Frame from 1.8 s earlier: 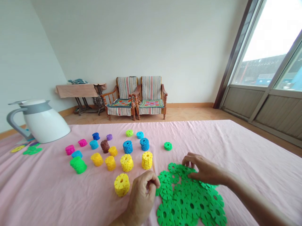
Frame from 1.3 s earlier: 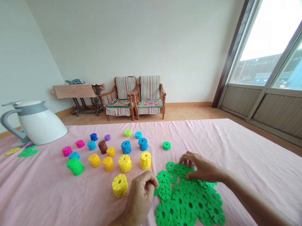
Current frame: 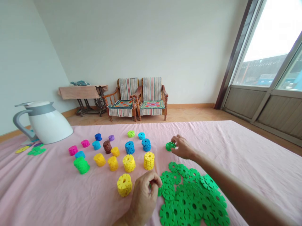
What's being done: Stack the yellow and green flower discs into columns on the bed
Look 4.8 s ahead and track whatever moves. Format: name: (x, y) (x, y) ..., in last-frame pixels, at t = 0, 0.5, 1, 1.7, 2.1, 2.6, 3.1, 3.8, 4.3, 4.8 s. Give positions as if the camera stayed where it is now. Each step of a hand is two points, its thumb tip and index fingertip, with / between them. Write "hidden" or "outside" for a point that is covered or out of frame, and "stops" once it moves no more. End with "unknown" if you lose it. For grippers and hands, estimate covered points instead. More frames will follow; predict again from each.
green flower disc: (173, 166) (173, 166) (173, 167) (174, 150) (169, 144) (169, 145) (169, 145) hidden hidden hidden
green flower disc: (181, 168) (181, 168) (181, 168) (181, 168) (181, 168) (181, 168) (184, 169) (170, 144) stops
right hand: (175, 150)/(173, 145) (173, 151)/(171, 148) (179, 171)/(172, 166) (175, 155)/(174, 150) (170, 148)/(170, 143) (191, 173)/(183, 166) (190, 177)/(185, 169) (171, 147)/(170, 142) (186, 166)/(180, 162) (186, 174)/(180, 168)

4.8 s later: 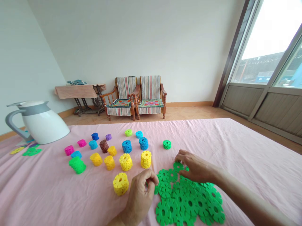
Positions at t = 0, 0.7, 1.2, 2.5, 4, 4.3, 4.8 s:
green flower disc: (178, 166) (175, 166) (176, 163) (172, 165) (167, 142) (167, 142) hidden
green flower disc: hidden hidden (163, 175) (163, 175) (163, 175) (165, 176) (170, 143)
right hand: (183, 172)/(177, 166) (181, 172)/(172, 166) (179, 165)/(177, 165) (176, 171)/(172, 164) (172, 181)/(161, 175) (172, 183)/(165, 174) (172, 146)/(172, 142)

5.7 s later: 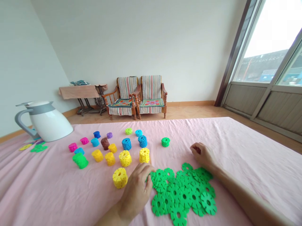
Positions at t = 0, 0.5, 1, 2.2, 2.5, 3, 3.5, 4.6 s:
green flower disc: hidden hidden hidden (179, 166) (180, 165) (169, 139) (163, 141) (163, 141)
left hand: (148, 178)/(157, 174) (150, 185)/(155, 171) (167, 180)/(175, 171) (146, 183)/(154, 187) (146, 183)/(154, 187) (145, 185)/(154, 189) (144, 185)/(154, 188) (146, 187)/(155, 188)
right hand: (192, 149)/(191, 152) (191, 151)/(190, 154) (191, 151)/(190, 154) (181, 171)/(173, 160) (185, 171)/(178, 165) (170, 143)/(169, 139) (166, 143)/(164, 137) (166, 148)/(161, 146)

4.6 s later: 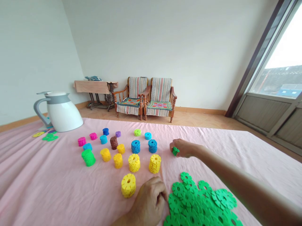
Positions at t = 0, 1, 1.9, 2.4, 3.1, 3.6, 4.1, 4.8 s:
green flower disc: (186, 178) (188, 177) (183, 147) (178, 148) (177, 148) (178, 148) (178, 148) hidden
green flower disc: hidden hidden (184, 178) (184, 178) (184, 178) (184, 178) (183, 178) (180, 145)
right hand: (178, 157)/(173, 154) (197, 182)/(182, 178) (184, 153)/(183, 147) (181, 148)/(181, 144) (177, 153)/(174, 142) (190, 176)/(182, 170) (193, 186)/(183, 177) (182, 150)/(179, 144)

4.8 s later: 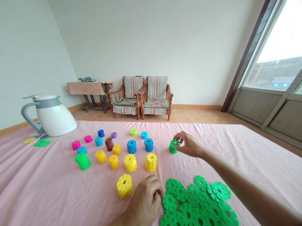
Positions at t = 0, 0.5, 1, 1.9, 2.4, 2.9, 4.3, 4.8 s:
green flower disc: (172, 185) (172, 185) (172, 185) (172, 185) (172, 184) (175, 143) stops
right hand: (178, 147)/(175, 142) (178, 147)/(173, 139) (182, 149)/(169, 147) (179, 173)/(174, 167) (180, 194)/(172, 183) (176, 145)/(177, 141) (187, 178)/(181, 181) (195, 211)/(178, 196)

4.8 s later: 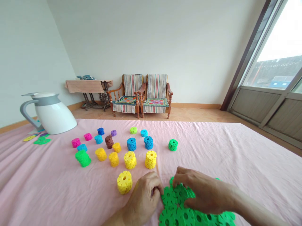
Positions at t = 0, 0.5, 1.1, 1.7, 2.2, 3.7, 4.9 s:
green flower disc: (180, 190) (181, 169) (186, 161) (174, 140) (173, 142) (173, 142) hidden
green flower disc: (174, 183) (174, 183) (174, 183) (174, 183) (174, 183) (165, 180) (175, 146)
left hand: (153, 194)/(163, 198) (153, 192)/(163, 198) (152, 192)/(162, 198) (152, 193)/(162, 197) (151, 193)/(162, 198) (166, 182)/(160, 193) (164, 181)/(163, 190)
right hand: (193, 205)/(176, 192) (183, 167)/(179, 165) (190, 168)/(184, 164) (173, 142)/(175, 139) (177, 144)/(178, 143) (172, 187)/(164, 181) (173, 152)/(174, 144)

